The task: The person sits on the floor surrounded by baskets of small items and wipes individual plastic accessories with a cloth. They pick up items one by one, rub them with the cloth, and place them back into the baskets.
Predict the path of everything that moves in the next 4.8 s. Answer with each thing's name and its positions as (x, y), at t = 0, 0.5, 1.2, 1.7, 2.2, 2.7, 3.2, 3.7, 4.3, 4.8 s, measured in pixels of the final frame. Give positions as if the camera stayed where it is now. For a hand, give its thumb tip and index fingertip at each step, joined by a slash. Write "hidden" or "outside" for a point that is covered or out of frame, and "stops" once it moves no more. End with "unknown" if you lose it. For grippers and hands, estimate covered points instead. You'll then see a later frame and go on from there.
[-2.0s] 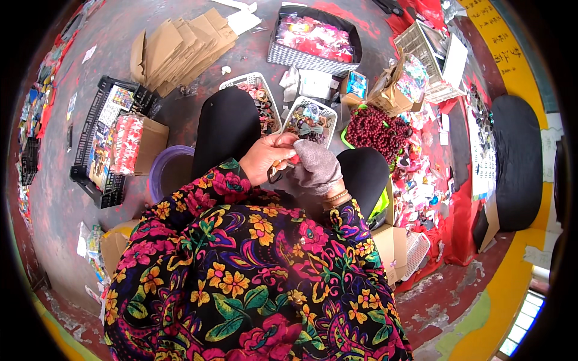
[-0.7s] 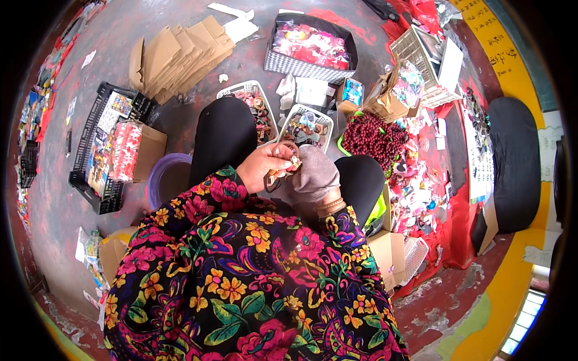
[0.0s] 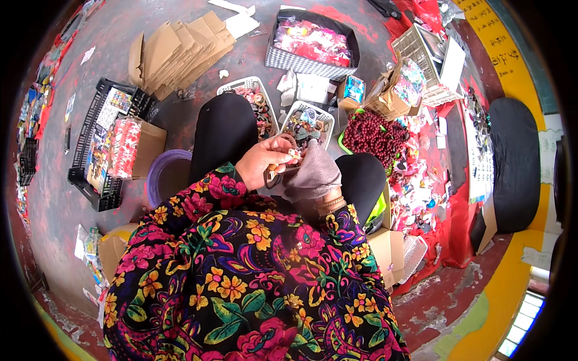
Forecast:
hair tie with red ornament: (290, 153) (286, 141) (298, 161) (294, 160) (297, 159) (292, 168) (293, 171) (295, 179) (300, 173) (295, 160)
left hand: (288, 157)/(290, 149) (292, 148)/(296, 139) (297, 160)/(300, 155) (292, 167)/(299, 158) (296, 163)/(298, 154) (292, 165)/(296, 157) (295, 171)/(300, 163) (297, 172)/(302, 170) (298, 169)/(304, 166) (292, 160)/(297, 157)
right hand: (297, 167)/(306, 157) (285, 163)/(289, 156) (304, 169)/(310, 162) (298, 165)/(303, 160) (304, 175)/(316, 163) (292, 166)/(294, 159) (299, 165)/(306, 158) (292, 171)/(297, 161) (294, 174)/(308, 156) (298, 163)/(304, 159)

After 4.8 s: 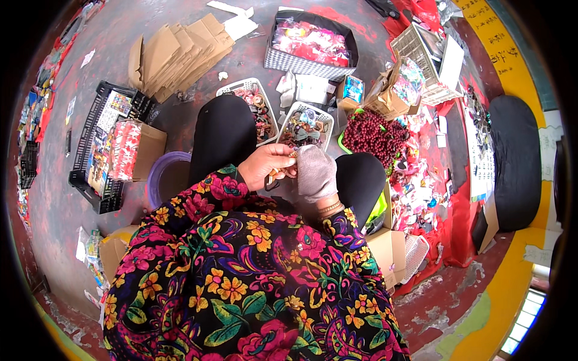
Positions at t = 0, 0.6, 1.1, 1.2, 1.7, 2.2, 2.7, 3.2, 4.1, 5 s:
gray-mauve wiping cloth: (316, 172) (326, 173) (321, 174) (320, 173) (315, 170) (320, 167) (324, 167) (328, 168) (341, 166) (340, 165)
hair tie with red ornament: (294, 161) (297, 159) (296, 164) (295, 164) (290, 177) (296, 160) (298, 160) (305, 156) (288, 141) hidden
dark hair tie with amber ornament: (271, 180) (267, 177) (271, 182) (271, 182) (273, 180) (275, 178) (277, 176) (276, 173) (267, 165) (297, 142)
left hand: (291, 160)/(296, 158) (287, 157)/(293, 156) (293, 166)/(296, 166) (292, 165)/(295, 165) (293, 171)/(294, 174) (293, 154)/(297, 155) (298, 150)/(302, 153) (296, 149)/(302, 149) (286, 145)/(287, 146) (299, 129)/(309, 127)
right hand: (297, 163)/(303, 160) (305, 171)/(314, 154) (302, 168)/(308, 162) (300, 169)/(309, 161) (295, 166)/(298, 161) (303, 159)/(311, 149) (303, 158)/(308, 154) (301, 161)/(315, 148) (336, 150)/(351, 142) (338, 145)/(341, 144)

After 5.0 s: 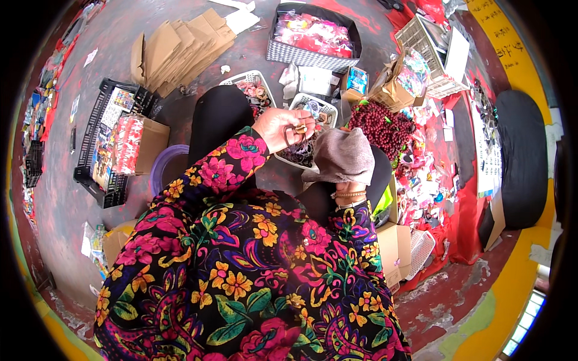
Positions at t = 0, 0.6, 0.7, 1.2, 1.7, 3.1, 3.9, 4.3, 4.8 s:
gray-mauve wiping cloth: (343, 156) (337, 154) (337, 155) (330, 153) (326, 159) (324, 164) (329, 161) (327, 163) (329, 155)
dark hair tie with amber ornament: (297, 132) (309, 131) (308, 130) (308, 137) (307, 145) (304, 152) (299, 164) (304, 158) (300, 135)
left hand: (299, 118)/(310, 117) (300, 128)/(306, 121) (298, 124)/(304, 119) (303, 135)/(308, 132) (301, 136)/(309, 133) (306, 146)/(306, 134) (306, 156)/(308, 154) (302, 146)/(305, 146) (293, 127)/(294, 128)
right hand: (340, 136)/(344, 134) (329, 137)/(331, 134) (331, 137)/(334, 134) (310, 143)/(309, 125) (332, 132)/(325, 129) (309, 164)/(311, 152) (307, 160)/(310, 153) (305, 154)/(312, 149) (315, 141)/(317, 140)

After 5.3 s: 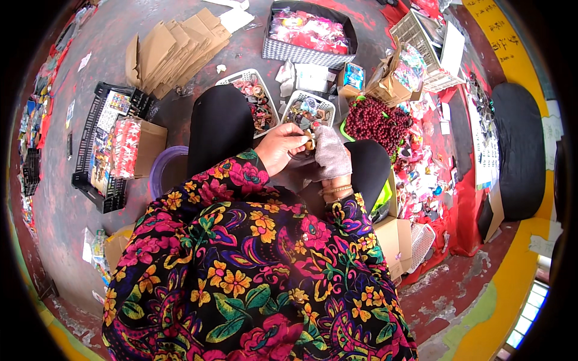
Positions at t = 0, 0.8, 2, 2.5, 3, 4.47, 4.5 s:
gray-mauve wiping cloth: (331, 153) (317, 152) (299, 157) (320, 146) (316, 149) (290, 171) (290, 171)
left hand: (302, 137)/(302, 135) (304, 140)/(304, 138) (304, 143)/(309, 136) (297, 130)/(299, 129) (304, 142)/(305, 142) (261, 127)/(256, 116) (261, 127)/(258, 115)
right hand: (325, 139)/(320, 132) (317, 144)/(314, 136) (309, 143)/(308, 140) (343, 135)/(329, 128) (329, 138)/(325, 131) (293, 168)/(292, 174) (293, 167)/(293, 174)

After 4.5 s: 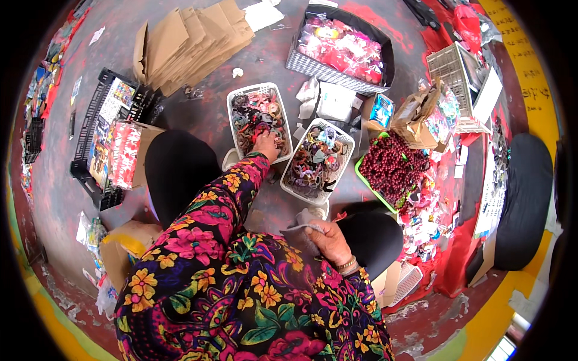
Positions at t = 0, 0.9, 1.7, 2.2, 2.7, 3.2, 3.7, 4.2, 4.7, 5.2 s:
gray-mauve wiping cloth: (303, 232) (300, 241) (373, 239) (374, 256) (367, 211) (373, 207) (354, 227) (361, 238) (352, 235) (374, 192)
bunch of colorful hair ties with charms: hidden (268, 133) (269, 159) (283, 199) (301, 242) (303, 253) (291, 244) (320, 239) (314, 256) (345, 283)
left hand: (275, 149)/(273, 134) (264, 124)/(265, 123) (248, 129)/(274, 144) (276, 165)/(296, 180) (323, 225)/(333, 219) (324, 246)/(333, 238) (317, 232)/(320, 227) (341, 229)/(350, 223) (348, 247)/(354, 241) (365, 290)/(369, 282)
right hand: (306, 229)/(305, 234) (306, 230)/(301, 232) (425, 244)/(403, 207) (407, 259)/(377, 231) (387, 193)/(369, 175) (369, 197)/(369, 190) (380, 209)/(379, 198) (376, 224)/(375, 218) (377, 216)/(376, 206) (378, 179)/(375, 163)

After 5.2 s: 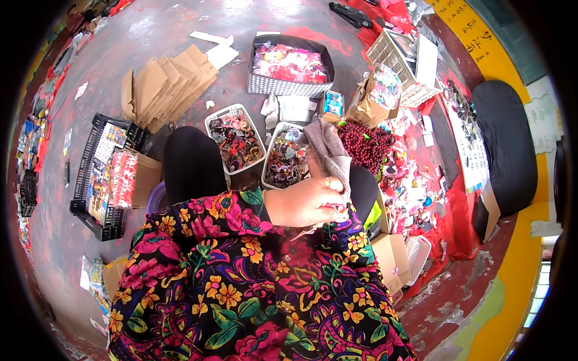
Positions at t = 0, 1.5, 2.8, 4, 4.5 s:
gray-mauve wiping cloth: (331, 152) (279, 162) (271, 139) (287, 181) (289, 183)
bunch of colorful hair ties with charms: (316, 217) (247, 169) (284, 200) (262, 191) (265, 196)
left hand: (338, 218)/(340, 211) (264, 132)/(278, 134) (304, 181)/(311, 180) (280, 165)/(281, 166) (284, 167)/(287, 174)
right hand: (328, 136)/(324, 128) (267, 194)/(274, 187) (291, 148)/(282, 143) (292, 164)/(292, 149) (303, 157)/(295, 152)

